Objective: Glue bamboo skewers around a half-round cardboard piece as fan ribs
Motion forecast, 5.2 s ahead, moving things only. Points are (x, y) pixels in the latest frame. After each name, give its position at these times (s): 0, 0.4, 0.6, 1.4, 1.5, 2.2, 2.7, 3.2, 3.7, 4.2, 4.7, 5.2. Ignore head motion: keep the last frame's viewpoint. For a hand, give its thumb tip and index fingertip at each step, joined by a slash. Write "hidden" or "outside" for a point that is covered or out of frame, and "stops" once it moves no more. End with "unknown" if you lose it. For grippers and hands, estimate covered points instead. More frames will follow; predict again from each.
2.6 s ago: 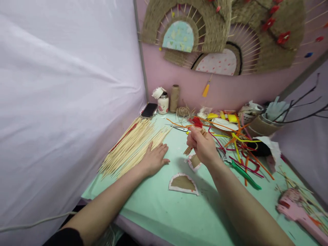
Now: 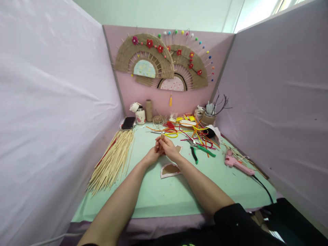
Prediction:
bunch of short bamboo skewers: (162, 143) (161, 144) (162, 145) (164, 145) (163, 145) (152, 140) (150, 141) (154, 143) (153, 141) (152, 139) (152, 139) (155, 141)
larger half-round cardboard piece: (171, 171) (171, 171) (171, 171) (171, 171) (171, 171) (171, 171) (170, 171) (169, 160) stops
smaller half-round cardboard piece: (177, 149) (177, 149) (177, 149) hidden hidden (174, 147) (174, 140) stops
left hand: (166, 150)/(166, 147) (166, 151)/(167, 149) (167, 152)/(166, 151) (168, 148)/(168, 149) (169, 149)/(168, 151) (157, 141)/(156, 143) (154, 141)/(155, 143) (157, 145)/(158, 145) (153, 145)/(152, 146) (155, 140)/(155, 142) (154, 140)/(156, 141) (158, 145)/(158, 146)
right hand: (158, 139)/(157, 140) (158, 141)/(156, 144) (158, 141)/(157, 143) (160, 143)/(160, 142) (159, 142)/(159, 142) (174, 147)/(169, 147) (173, 175)/(165, 165) (166, 154)/(164, 149) (184, 142)/(183, 139) (202, 136)/(201, 134) (206, 135)/(205, 134) (199, 139)/(198, 136)

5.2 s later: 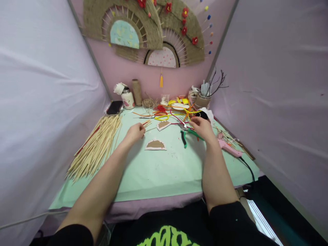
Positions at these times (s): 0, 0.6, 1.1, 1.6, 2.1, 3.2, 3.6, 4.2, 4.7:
larger half-round cardboard piece: (155, 145) (154, 156) (155, 159) stops
pink hot glue gun: (227, 147) (227, 147) (227, 147) (223, 143) (235, 133) (169, 155) (168, 156) stops
single bamboo skewer: hidden (112, 122) (119, 123) (120, 123) (122, 122) (147, 140) stops
left hand: (143, 131)/(144, 131) (117, 123)/(115, 125) (122, 125)/(120, 125) (126, 125)/(123, 126) (129, 123)/(126, 126) (151, 137)/(148, 136) stops
right hand: (187, 122)/(187, 120) (156, 161)/(151, 150) (210, 141)/(210, 133) (224, 145)/(226, 142) (235, 137)/(231, 133) (169, 157)/(169, 163) (167, 158)/(169, 164) (167, 159)/(170, 165) (168, 160)/(171, 167)

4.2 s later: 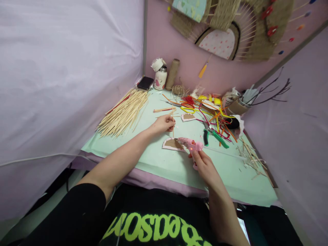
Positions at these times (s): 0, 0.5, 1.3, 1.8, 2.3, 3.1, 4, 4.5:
pink hot glue gun: (193, 147) (193, 149) (200, 145) (240, 153) (244, 164) (246, 168) stops
left hand: (175, 124)/(175, 122) (175, 124)/(175, 122) (177, 125)/(176, 124) (177, 128)/(175, 127) (176, 130)/(175, 130) stops
right hand: (191, 148)/(188, 156) (192, 150)/(189, 158) (199, 151)/(192, 149) (236, 158)/(232, 161) (242, 165)/(245, 164) (178, 149)/(176, 143) (174, 148)/(173, 142) (174, 148)/(173, 142)

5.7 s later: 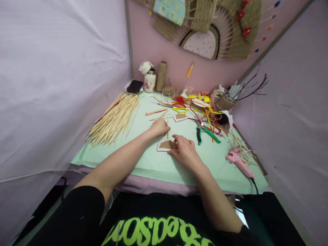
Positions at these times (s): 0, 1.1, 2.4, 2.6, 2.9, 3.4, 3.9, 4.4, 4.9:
right hand: (171, 149)/(171, 137) (170, 150)/(169, 145) (169, 149)/(167, 141) (169, 149)/(168, 143) stops

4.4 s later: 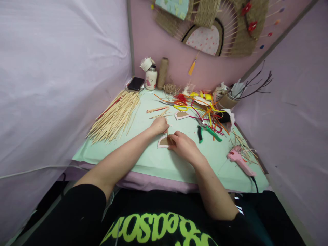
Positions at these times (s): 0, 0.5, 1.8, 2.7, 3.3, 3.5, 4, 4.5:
larger half-round cardboard piece: (168, 143) (168, 142) (168, 142) (168, 143) (168, 142) (168, 142) (175, 139) (175, 139)
single bamboo skewer: (167, 128) (167, 127) (167, 127) (167, 127) (177, 126) stops
left hand: (167, 127)/(167, 132) (166, 127)/(167, 132) (166, 127)/(167, 131) (167, 126)/(168, 131) (167, 121)/(167, 124) (164, 117)/(163, 118) (158, 113)/(158, 114) (157, 116)/(156, 116)
right hand: (170, 146)/(169, 140) (170, 147)/(170, 142) (170, 146)/(170, 141) (175, 145)/(174, 134) (173, 146)/(173, 137) (174, 146)/(174, 137) (181, 144)/(181, 136) (188, 146)/(190, 136)

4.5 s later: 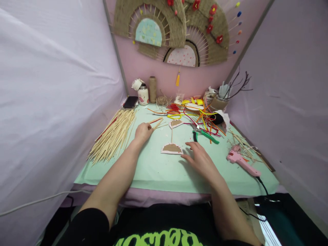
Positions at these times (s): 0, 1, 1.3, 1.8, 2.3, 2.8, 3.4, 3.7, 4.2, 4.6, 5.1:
pink hot glue gun: (240, 161) (240, 161) (240, 160) (243, 158) (194, 153) (180, 157) (183, 155) (185, 154) (184, 155) (182, 156) (180, 157)
single bamboo skewer: hidden (147, 124) (148, 125) (153, 129) (153, 137) (144, 146) (148, 146) (153, 148) (153, 150) (148, 145) (144, 144)
left hand: (152, 129)/(151, 129) (148, 123)/(148, 124) (151, 121)/(150, 122) (159, 130)/(159, 128) (158, 137)/(158, 140) (152, 147)/(158, 148) (157, 149)/(160, 150) (164, 150)/(165, 151) (164, 151)/(165, 153) (157, 145)/(161, 144) (152, 145)/(158, 145)
right hand: (183, 154)/(184, 144) (240, 163)/(248, 160) (237, 164)/(245, 162) (241, 160)/(243, 159) (197, 158)/(188, 158) (181, 160)/(180, 166) (184, 156)/(182, 163) (187, 156)/(184, 163) (185, 156)/(183, 164) (184, 158)/(181, 165) (181, 158)/(178, 166)

